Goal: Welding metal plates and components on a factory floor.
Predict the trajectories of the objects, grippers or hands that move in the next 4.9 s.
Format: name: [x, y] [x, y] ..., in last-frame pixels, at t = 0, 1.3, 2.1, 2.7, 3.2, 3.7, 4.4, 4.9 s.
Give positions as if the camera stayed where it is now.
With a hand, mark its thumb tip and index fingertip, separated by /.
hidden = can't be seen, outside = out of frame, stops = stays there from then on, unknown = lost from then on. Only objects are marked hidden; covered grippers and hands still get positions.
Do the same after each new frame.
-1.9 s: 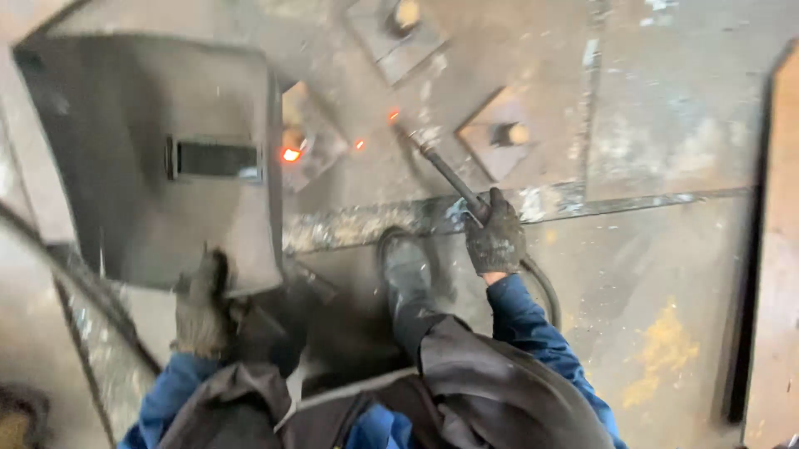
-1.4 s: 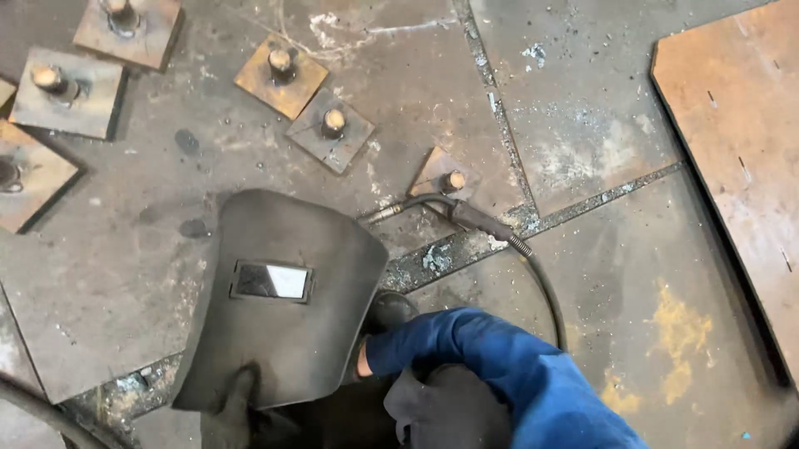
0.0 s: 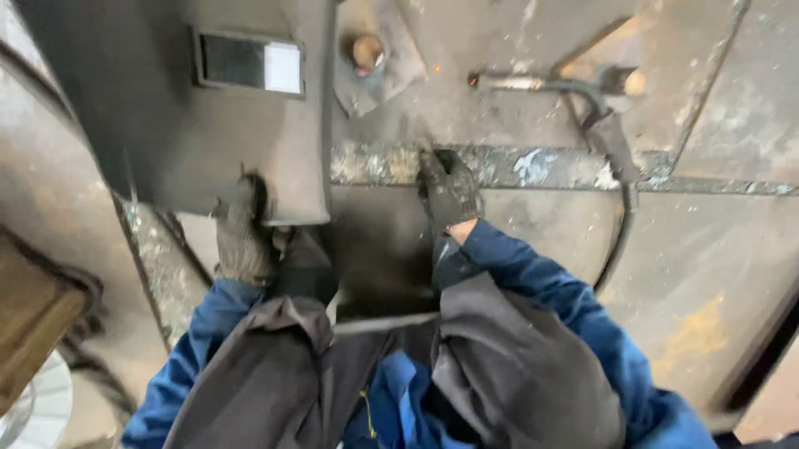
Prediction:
handheld welding shield: [206, 106] [180, 93] [180, 97] [175, 105] [164, 112] [183, 112] [162, 110] [150, 102]
square steel plate with stud: [373, 60] [373, 60] [373, 60] [373, 60] outside [347, 2] [365, 13] [365, 13]
flat metal chisel: [426, 147] [410, 92] outside [320, 44] [294, 15] [312, 9] [328, 39] [414, 15]
left hand: [244, 177]/[261, 170] [234, 167]/[261, 173] [235, 173]/[258, 169] [232, 171]/[265, 181] [222, 171]/[258, 183] [226, 169]/[260, 182] [231, 175]/[263, 184] [224, 172]/[253, 170]
right hand: [426, 161]/[424, 140] [420, 104]/[421, 98] [399, 48]/[399, 33] [346, 79]/[346, 62] [325, 36]/[333, 33] [343, 43]/[345, 28] [367, 70]/[370, 63] [435, 46]/[437, 43]

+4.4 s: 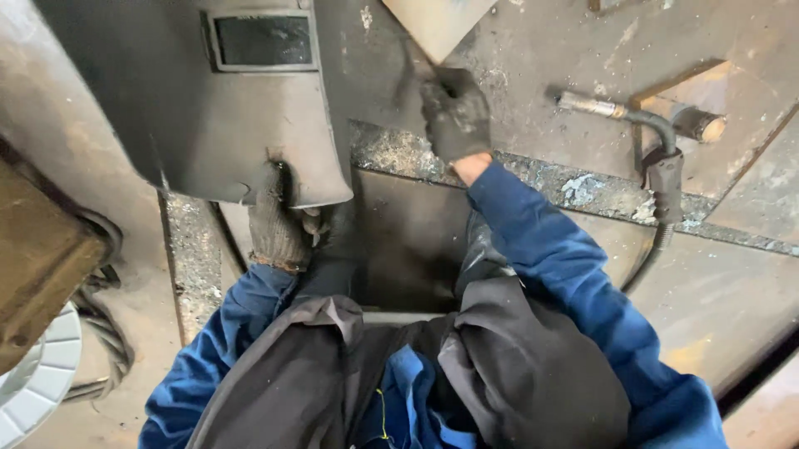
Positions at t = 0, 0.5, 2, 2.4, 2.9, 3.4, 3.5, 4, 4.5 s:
handheld welding shield: [212, 94] [203, 86] [199, 37] [200, 47] [208, 85] [233, 74] [237, 74] [445, 134] [434, 130]
welding torch with cable: [663, 177] [663, 177] [657, 198] [699, 192] [645, 185] [608, 166] [605, 164] [607, 234] [601, 219]
flat metal chisel: [421, 65] [532, 67] [423, 197] [423, 197] [423, 197] [423, 197] [423, 197] hidden hidden
left hand: [271, 170]/[300, 182] [267, 167]/[293, 167] [253, 142]/[286, 149] [235, 125]/[271, 123] [256, 156]/[284, 158] [275, 156]/[299, 168] [278, 157]/[304, 165] [345, 184]/[342, 184] [342, 179]/[338, 181]
right hand: [426, 83]/[428, 74] [504, 72]/[504, 68] [641, 221]/[662, 205] [680, 207]/[672, 185] [632, 192]/[621, 161] [590, 177]/[587, 157] [585, 176]/[582, 158] [581, 162]/[575, 154] [582, 160]/[580, 149]

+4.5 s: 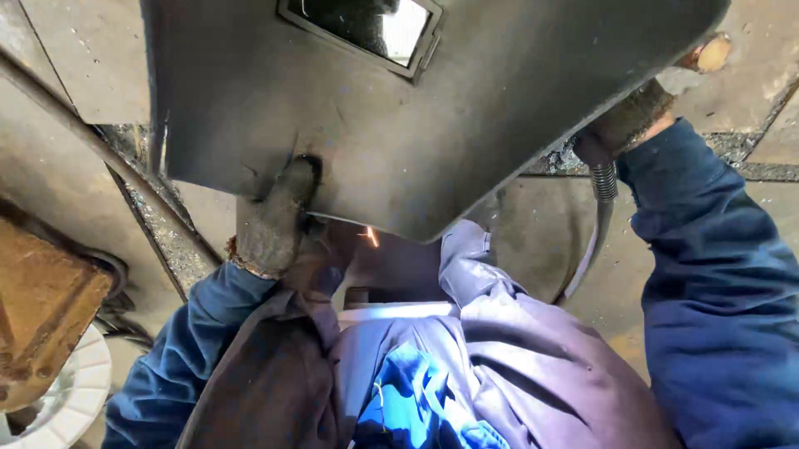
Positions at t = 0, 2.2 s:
handheld welding shield: [387, 100] [363, 97]
left hand: [310, 167]/[309, 171] [307, 152]/[306, 144]

